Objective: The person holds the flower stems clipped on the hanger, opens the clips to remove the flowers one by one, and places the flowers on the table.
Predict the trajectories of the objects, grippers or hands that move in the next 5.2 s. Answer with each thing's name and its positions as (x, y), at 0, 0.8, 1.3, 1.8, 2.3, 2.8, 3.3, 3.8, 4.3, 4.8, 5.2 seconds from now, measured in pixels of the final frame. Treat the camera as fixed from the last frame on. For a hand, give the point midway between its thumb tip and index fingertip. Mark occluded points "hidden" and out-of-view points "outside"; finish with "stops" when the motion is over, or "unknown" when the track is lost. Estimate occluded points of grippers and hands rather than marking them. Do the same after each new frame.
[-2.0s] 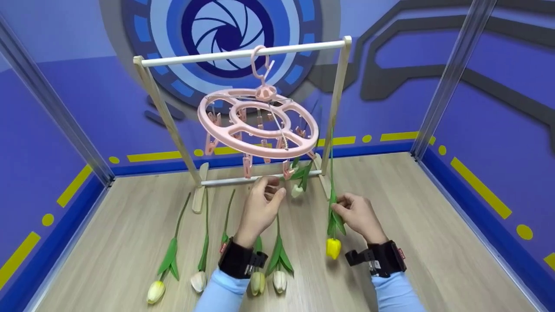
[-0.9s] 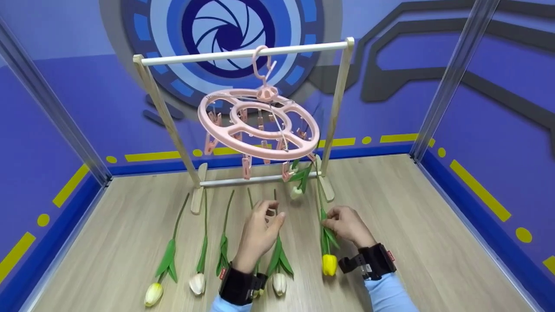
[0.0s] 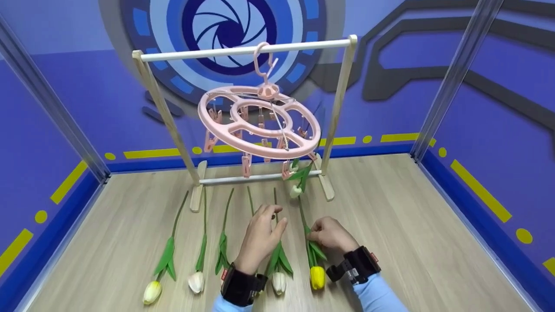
yellow tulip: (310, 241) (301, 245) (302, 246) stops
white tulip: (303, 173) (303, 173) (303, 173) (303, 173) (303, 173) (303, 173) (303, 173) (303, 173) (303, 173) (296, 189) (301, 197)
left hand: (288, 217) (288, 217) (287, 218) (286, 217) (291, 216) (301, 204) (315, 181) (306, 170) (294, 171) (282, 174) (273, 177)
right hand: (312, 240) (304, 243) (304, 243) (311, 238) (316, 228) (320, 210) (325, 191) (320, 174) (313, 165) (302, 179) (303, 188)

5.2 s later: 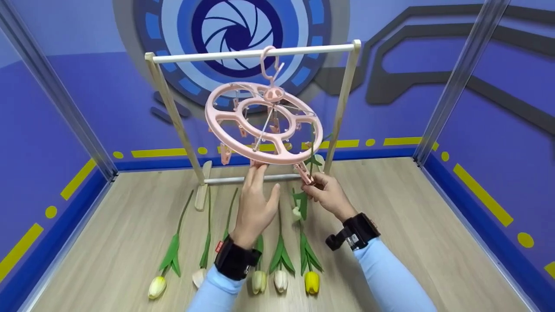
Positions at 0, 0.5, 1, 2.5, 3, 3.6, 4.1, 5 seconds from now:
white tulip: (304, 196) (307, 202) (303, 206) (297, 208) (297, 206) stops
left hand: (277, 176) (279, 182) (290, 180) (290, 189) (285, 193) (279, 189) stops
right hand: (306, 189) (307, 194) (304, 201) (300, 219) (301, 216) stops

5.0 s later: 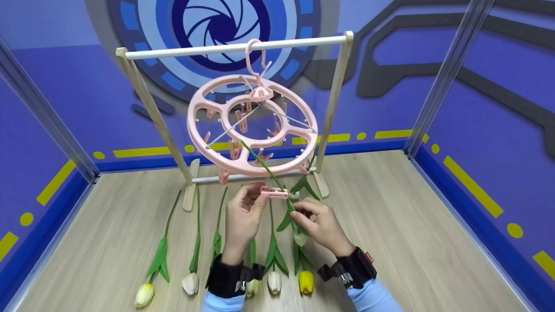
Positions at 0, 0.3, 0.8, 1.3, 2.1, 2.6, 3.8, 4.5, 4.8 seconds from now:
white tulip: (290, 206) (290, 206) (290, 206) (291, 205) (292, 207) (292, 206) (311, 199) (324, 195) (329, 196)
left hand: (270, 192) (270, 192) (269, 193) (269, 193) (267, 193) (266, 191) (261, 185) (266, 188) (270, 189)
right hand: (293, 214) (293, 214) (293, 214) (294, 214) (296, 214) (297, 213) (312, 205) (324, 201) (330, 200)

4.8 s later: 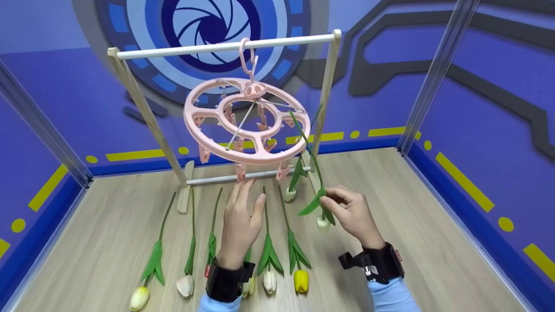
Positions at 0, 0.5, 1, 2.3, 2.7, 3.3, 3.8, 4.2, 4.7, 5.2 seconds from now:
white tulip: (322, 195) (338, 201) (337, 215) (323, 239) stops
left hand: (263, 190) (266, 191) (267, 192) (267, 192) (267, 192) (269, 194) (284, 199) (296, 183) (297, 163) (307, 163)
right hand: (323, 200) (339, 205) (339, 217) (326, 240) (325, 243) (328, 241) (329, 230) (328, 207) (327, 174) (326, 158)

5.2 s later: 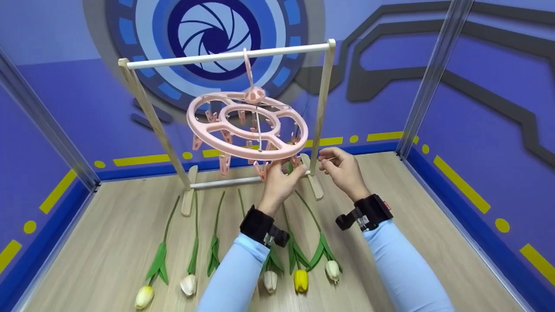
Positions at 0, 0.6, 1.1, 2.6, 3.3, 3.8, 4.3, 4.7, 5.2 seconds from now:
white tulip: (289, 166) (289, 166) (296, 187) (295, 202) stops
left hand: (305, 166) (290, 167) (276, 170) (287, 191) (292, 171) stops
right hand: (324, 161) (317, 162) (301, 178) (300, 193) (301, 194) (300, 195) (302, 204) stops

